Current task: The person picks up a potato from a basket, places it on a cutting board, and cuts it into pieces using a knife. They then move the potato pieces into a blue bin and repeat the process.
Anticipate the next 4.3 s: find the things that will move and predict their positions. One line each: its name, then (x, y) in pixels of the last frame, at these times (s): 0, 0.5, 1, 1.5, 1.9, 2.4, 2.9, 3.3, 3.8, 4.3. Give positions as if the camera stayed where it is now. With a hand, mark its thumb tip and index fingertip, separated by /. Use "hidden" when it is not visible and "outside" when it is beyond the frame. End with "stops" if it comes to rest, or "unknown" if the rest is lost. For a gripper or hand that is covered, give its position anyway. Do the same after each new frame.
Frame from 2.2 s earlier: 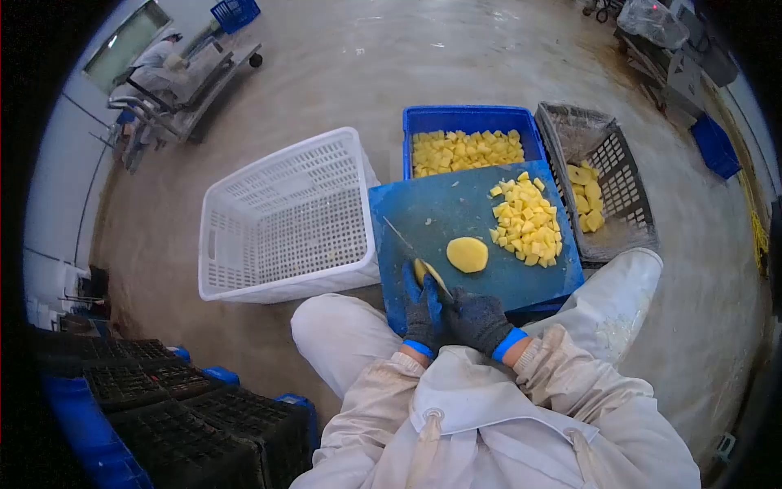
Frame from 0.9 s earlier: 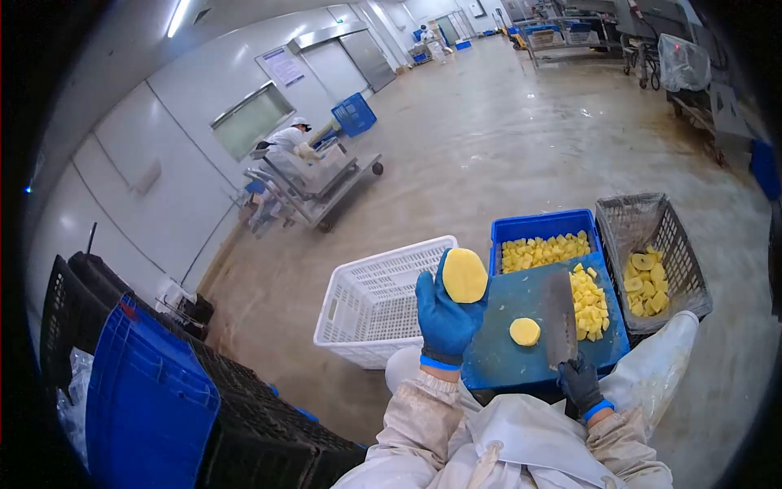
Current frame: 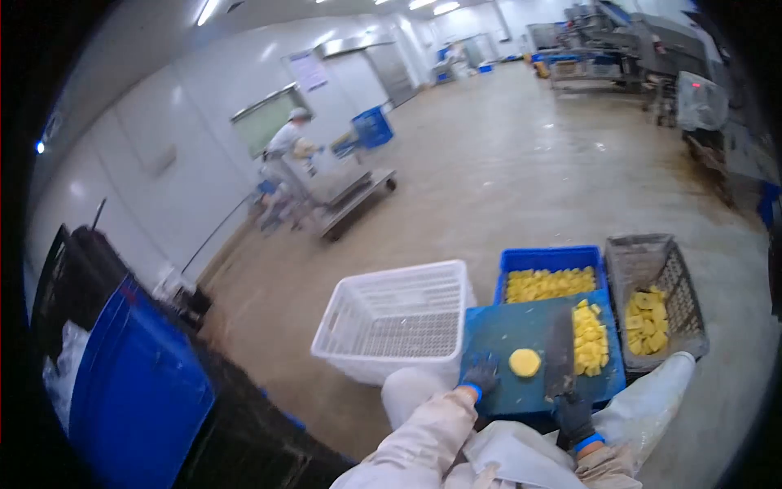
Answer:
cleaver knife: (560, 348) (557, 346) (566, 345) (564, 351) (558, 356) (553, 363) stops
peeled potato half: (481, 347) (485, 369) stops
left hand: (496, 377)/(494, 354) (534, 377)/(531, 348) (525, 347)/(513, 335) (522, 382)/(515, 370) (507, 385)/(508, 379) (516, 389)/(504, 365) (527, 392)/(525, 363) stops

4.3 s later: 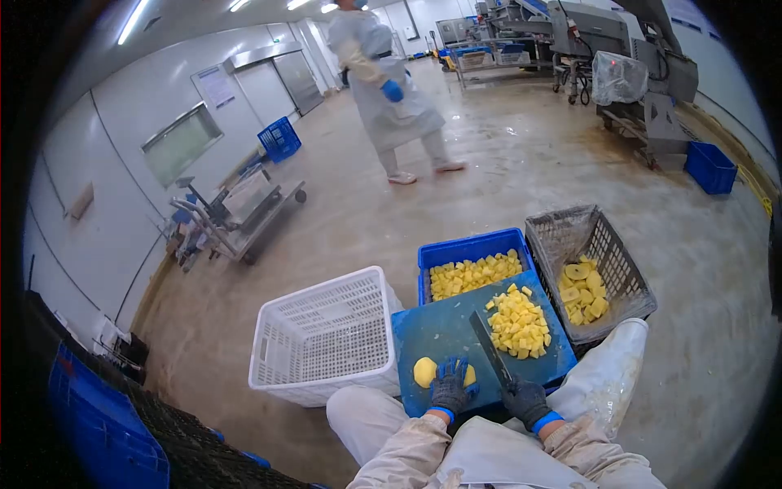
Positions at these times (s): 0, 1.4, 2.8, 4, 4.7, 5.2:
left hand: (475, 387)/(465, 359) (476, 386)/(464, 359) (475, 387)/(464, 361) (475, 387)/(463, 358) (421, 351)/(407, 338) (421, 333)/(409, 318)

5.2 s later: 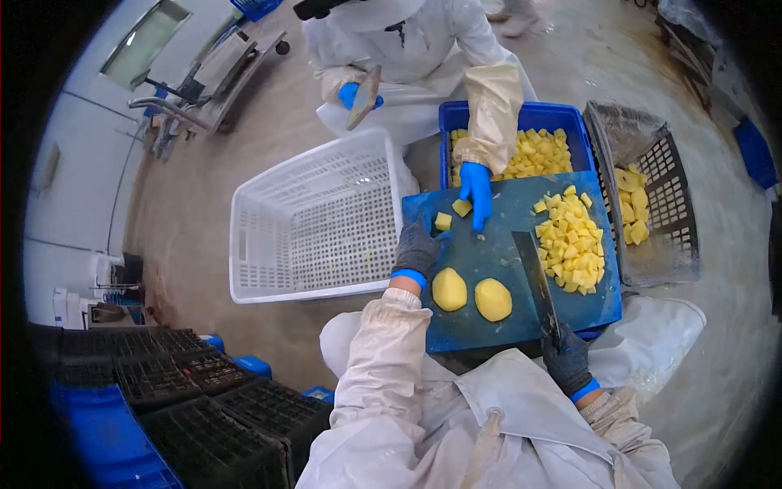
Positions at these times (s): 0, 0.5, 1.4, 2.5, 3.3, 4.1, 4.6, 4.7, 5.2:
cleaver knife: (536, 281) (536, 281) (504, 256) (498, 255) (531, 260) (532, 279) stops
small potato cube: (442, 221) (440, 229) (462, 234) (462, 232) hidden (446, 221) stops
left hand: (445, 235)/(428, 210) (447, 233)/(437, 203) (462, 249)/(448, 227) (457, 244)/(446, 229) (430, 221)/(421, 208) (450, 287)/(431, 271) (449, 286)/(434, 277) stops
right hand: (546, 337)/(548, 325) (547, 337)/(549, 324) (534, 310)/(537, 299) (532, 305)/(537, 297) (555, 313)/(558, 307) (550, 332)/(556, 328) stops

